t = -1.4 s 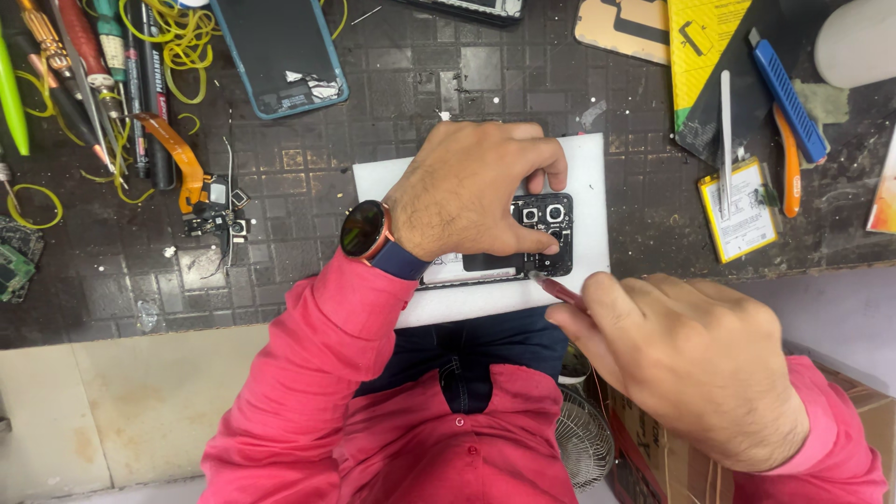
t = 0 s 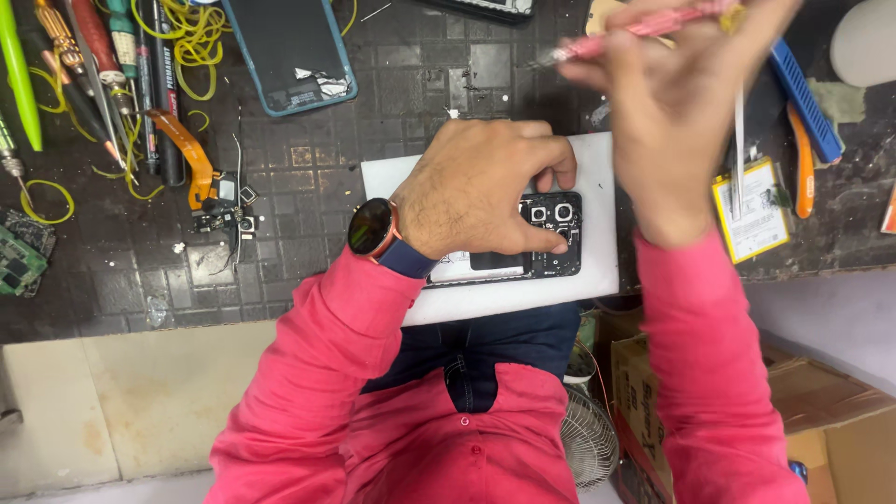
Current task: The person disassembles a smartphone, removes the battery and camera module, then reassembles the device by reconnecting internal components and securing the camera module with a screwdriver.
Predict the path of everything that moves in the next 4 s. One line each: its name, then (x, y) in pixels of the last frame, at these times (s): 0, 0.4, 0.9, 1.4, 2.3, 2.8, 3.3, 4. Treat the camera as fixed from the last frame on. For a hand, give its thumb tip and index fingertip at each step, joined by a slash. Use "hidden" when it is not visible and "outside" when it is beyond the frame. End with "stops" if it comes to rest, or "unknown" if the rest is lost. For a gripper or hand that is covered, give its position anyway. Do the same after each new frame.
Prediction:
red precision screwdriver: (647, 28) (552, 20) (559, 31) (634, 170) (484, 269) (460, 261) (593, 204) (665, 202)
left hand: (559, 248)/(556, 186) (556, 245)/(551, 183) (555, 246)/(550, 183) (566, 228)/(556, 177) (541, 196)/(558, 169) (522, 204)/(548, 185) (560, 218)/(549, 175) (564, 189)/(549, 170)
right hand: (618, 38)/outside (545, 18)/outside (569, 10)/outside (618, 196)/(676, 88) (477, 298)/(459, 199) (454, 298)/(433, 190) (581, 230)/(604, 122) (656, 219)/(699, 160)

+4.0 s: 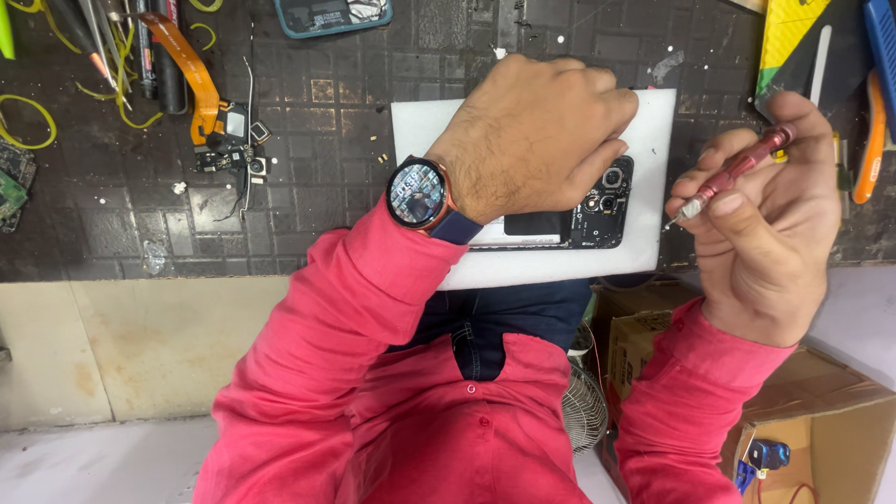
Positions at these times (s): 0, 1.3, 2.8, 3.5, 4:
red precision screwdriver: (731, 172) (728, 168) (718, 151) (705, 184) (696, 166)
left hand: (618, 149)/(603, 124) (621, 126)/(598, 109) (624, 120)/(602, 108) (619, 136)/(599, 125) (614, 137)/(595, 125)
right hand: (721, 191)/(777, 126) (670, 177)/(800, 148) (654, 160)/(781, 132) (649, 169)/(758, 162) (651, 176)/(732, 149)

